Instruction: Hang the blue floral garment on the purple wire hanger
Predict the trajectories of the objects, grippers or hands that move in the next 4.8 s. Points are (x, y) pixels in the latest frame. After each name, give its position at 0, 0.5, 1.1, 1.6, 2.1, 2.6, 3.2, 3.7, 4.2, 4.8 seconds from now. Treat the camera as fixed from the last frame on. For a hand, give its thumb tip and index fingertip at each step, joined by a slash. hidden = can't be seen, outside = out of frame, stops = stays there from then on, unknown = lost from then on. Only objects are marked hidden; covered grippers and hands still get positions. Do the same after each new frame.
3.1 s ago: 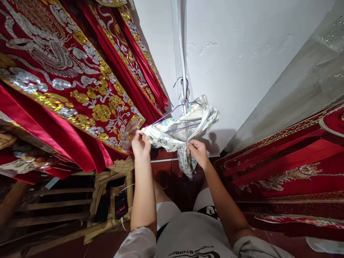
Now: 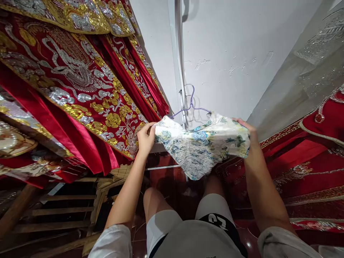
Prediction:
blue floral garment: (198, 143) (195, 177) (174, 153) (176, 148) (186, 142) (183, 146) (181, 141) (195, 153) (194, 173) (182, 152)
purple wire hanger: (191, 112) (180, 130) (181, 125) (182, 120) stops
left hand: (155, 126)/(158, 124) (184, 132)/(185, 137) unknown
right hand: (239, 115)/(226, 121) (200, 180)/(194, 167) (196, 162)/(192, 167) (184, 157)/(187, 166) (182, 165)/(184, 174) (183, 120)/(183, 129) (185, 152)/(187, 159) (194, 158)/(198, 166) (189, 156)/(193, 156) (194, 133)/(194, 133)

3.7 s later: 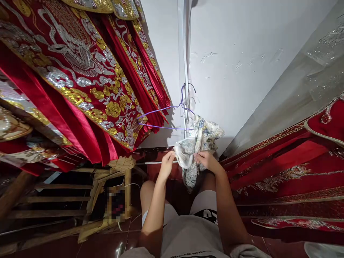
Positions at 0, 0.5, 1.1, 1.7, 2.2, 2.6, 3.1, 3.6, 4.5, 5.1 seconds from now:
blue floral garment: (195, 149) (193, 169) (181, 147) (185, 152) (180, 152) (193, 145) (198, 148) (188, 142) (193, 149) (187, 139)
purple wire hanger: (175, 115) (175, 115) (175, 115) (175, 115) (175, 115) (188, 113) (187, 110) (171, 103) (180, 107) (192, 111)
left hand: (177, 153)/(178, 158) (190, 163)/(192, 164) (156, 148)/(154, 152) (159, 148)/(158, 147) (161, 136)/(161, 138) (165, 124)/(169, 122) (183, 104)/(183, 109) (168, 97)/(166, 103) (167, 119)/(168, 116) (170, 140)/(167, 136)
right hand: (193, 154)/(196, 163) (189, 151)/(192, 151) (194, 130)/(194, 129) (198, 135)/(198, 133) (193, 138)/(193, 137) (219, 127)/(223, 117) (205, 121)/(196, 133) (196, 116)/(189, 115) unknown

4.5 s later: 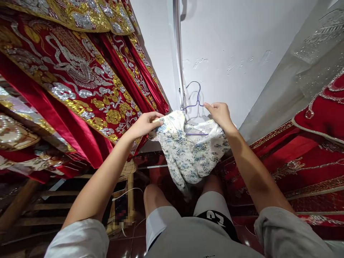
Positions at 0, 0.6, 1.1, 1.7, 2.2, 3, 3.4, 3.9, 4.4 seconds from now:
blue floral garment: (191, 150) (186, 141) (182, 147) (187, 143) (187, 147) (196, 141) (193, 164) (185, 161) (179, 149)
purple wire hanger: (175, 110) (184, 114) stops
left hand: (164, 123)/(165, 120) (170, 142)/(167, 139) (159, 147)/(157, 147) (187, 160)/(188, 164) (185, 122)/(185, 124) (173, 150)/(172, 151) (188, 144)/(188, 147) (173, 161)/(169, 166) (154, 145)/(150, 147)

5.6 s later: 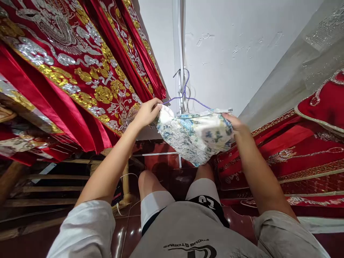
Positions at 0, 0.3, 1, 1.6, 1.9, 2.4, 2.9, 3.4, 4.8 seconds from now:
blue floral garment: (195, 135) (193, 135) (202, 163) (178, 138) (184, 131) (187, 133) (184, 129) (178, 125) (179, 134)
purple wire hanger: (185, 102) (188, 98) (200, 115) (178, 96) (181, 93) (185, 98) (176, 94) stops
left hand: (162, 106)/(164, 106) (182, 99)/(185, 97) (200, 111)/(196, 121) (175, 81)/(174, 89) (173, 76)/(175, 84) (175, 112)/(173, 105) (175, 127)/(172, 131) (175, 144)/(172, 141) (175, 121)/(177, 116)

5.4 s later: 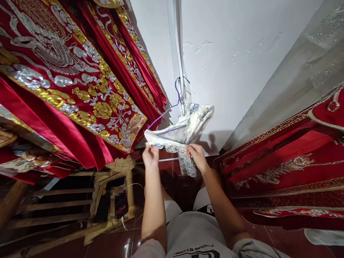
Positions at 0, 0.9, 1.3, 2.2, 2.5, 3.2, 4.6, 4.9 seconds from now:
blue floral garment: (184, 135) (187, 161) (186, 156) (187, 147) (188, 149) hidden (204, 186) (190, 148)
purple wire hanger: (175, 110) (175, 110) (175, 110) (175, 110) (191, 114) (183, 105) (212, 137) (196, 108)
left hand: (150, 140)/(150, 145) (183, 141)/(184, 141) (172, 156)/(172, 157) (159, 129)/(158, 132) (162, 125)/(167, 114) (173, 106)/(175, 108) (201, 93)/(199, 105) (172, 99)/(178, 103)
right hand: (187, 146)/(187, 153) (179, 154)/(179, 154) (191, 128)/(186, 121) (205, 137)/(201, 137) (210, 134)/(209, 115) unknown

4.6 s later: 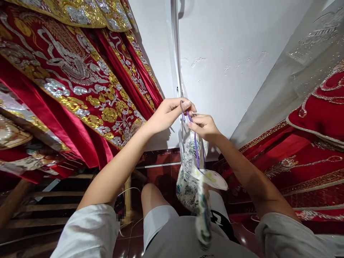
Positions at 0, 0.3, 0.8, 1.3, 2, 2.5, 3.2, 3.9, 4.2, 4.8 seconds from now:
blue floral garment: (196, 183) (187, 151) (181, 147) (182, 137) (184, 136) (184, 143) (180, 138) (183, 164) (186, 163) (185, 147)
purple wire hanger: (193, 135) (190, 113) (177, 115) (181, 113) stops
left hand: (193, 101)/(192, 111) (170, 106)/(175, 109) (160, 122)/(162, 119) (174, 144)/(169, 139) (183, 158)/(183, 162) (181, 148)/(183, 147) (143, 134)/(144, 141) (181, 148)/(185, 146) (181, 167)/(176, 174) (155, 143)/(152, 146)
right hand: (186, 123)/(200, 130) (192, 97)/(202, 110) (180, 113)/(182, 115) (181, 138)/(182, 146) (183, 145)/(185, 156) (180, 121)/(181, 131) (184, 153)/(186, 160) (184, 145)/(175, 152) (187, 146)/(185, 144) (202, 134)/(198, 135)

